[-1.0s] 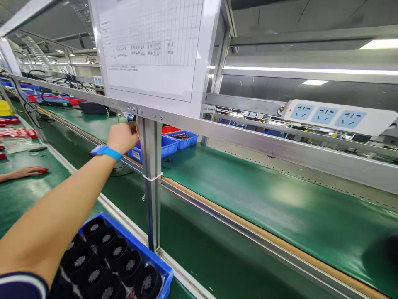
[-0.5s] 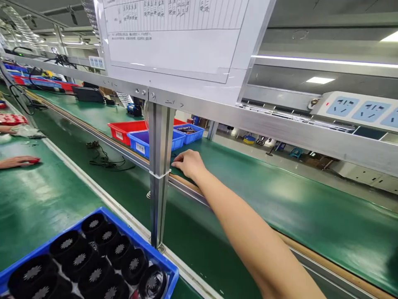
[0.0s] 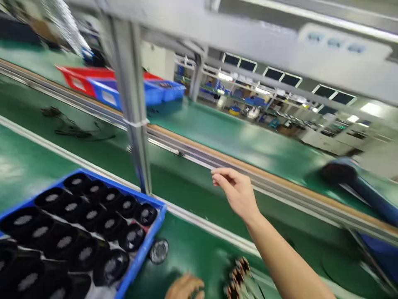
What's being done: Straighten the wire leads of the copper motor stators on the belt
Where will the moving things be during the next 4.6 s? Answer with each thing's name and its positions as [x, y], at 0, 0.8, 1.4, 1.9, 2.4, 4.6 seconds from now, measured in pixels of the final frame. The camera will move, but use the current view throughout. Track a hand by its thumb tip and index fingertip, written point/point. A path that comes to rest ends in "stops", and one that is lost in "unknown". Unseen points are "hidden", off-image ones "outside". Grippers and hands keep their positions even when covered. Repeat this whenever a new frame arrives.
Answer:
left hand: [200, 282]/[204, 279] [234, 265]/[230, 257] [233, 267]/[230, 263] [232, 268]/[229, 263] [237, 279]/[236, 266] [237, 254]/[235, 247]
right hand: [213, 172]/[211, 172] [246, 262]/[243, 261] [245, 263]/[240, 263] [246, 263]/[241, 262] [245, 276]/[242, 275] [247, 265]/[242, 261]

